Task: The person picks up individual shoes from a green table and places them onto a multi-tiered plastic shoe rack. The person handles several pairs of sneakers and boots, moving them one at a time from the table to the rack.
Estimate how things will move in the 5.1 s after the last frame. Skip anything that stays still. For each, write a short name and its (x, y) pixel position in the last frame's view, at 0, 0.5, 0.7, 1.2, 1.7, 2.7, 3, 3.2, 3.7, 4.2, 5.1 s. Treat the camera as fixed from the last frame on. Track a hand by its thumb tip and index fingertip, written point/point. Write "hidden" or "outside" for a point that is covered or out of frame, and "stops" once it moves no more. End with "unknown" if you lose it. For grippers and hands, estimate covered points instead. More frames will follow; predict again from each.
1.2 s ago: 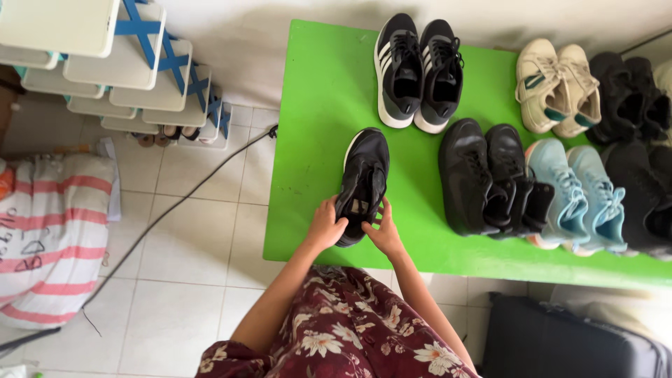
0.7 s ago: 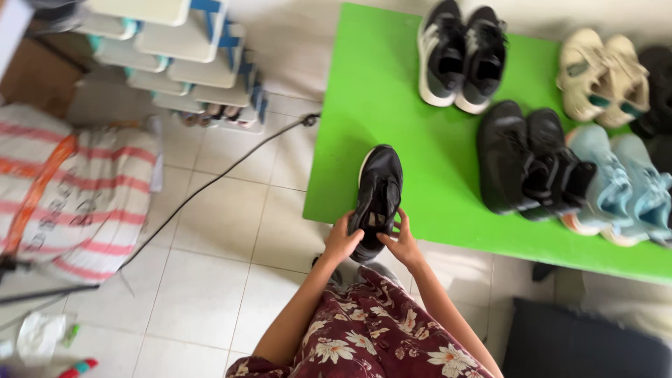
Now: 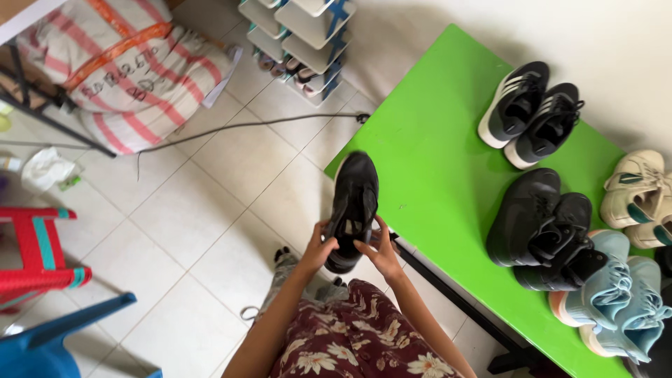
black sneaker with white sole edge: (353, 208) (247, 179) (186, 154) (103, 70) outside outside outside outside outside outside outside
left hand: (337, 239)/(332, 218) (267, 221)/(262, 195) (226, 205)/(223, 178) (174, 157)/(172, 128) (172, 74)/(170, 55) (175, 5)/outside outside outside outside outside outside
right hand: (355, 244)/(377, 216) (287, 221)/(306, 196) (246, 204)/(270, 180) (197, 155)/(224, 132) (191, 71)/(215, 56) (180, 5)/(210, 21) outside/(221, 7) outside outside outside outside

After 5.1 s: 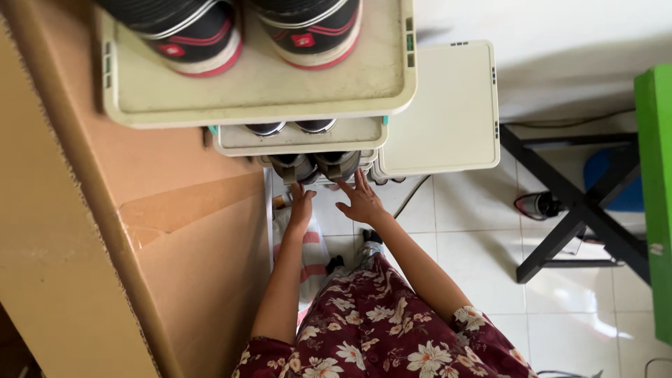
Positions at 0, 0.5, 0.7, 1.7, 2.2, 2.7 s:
left hand: (314, 193)/(298, 171) (317, 199)/(297, 173) (319, 204)/(301, 184) (374, 320)/(375, 296) outside/(516, 362) outside
right hand: (338, 206)/(338, 178) (344, 200)/(339, 172) (348, 204)/(349, 168) (410, 339)/(430, 316) outside outside

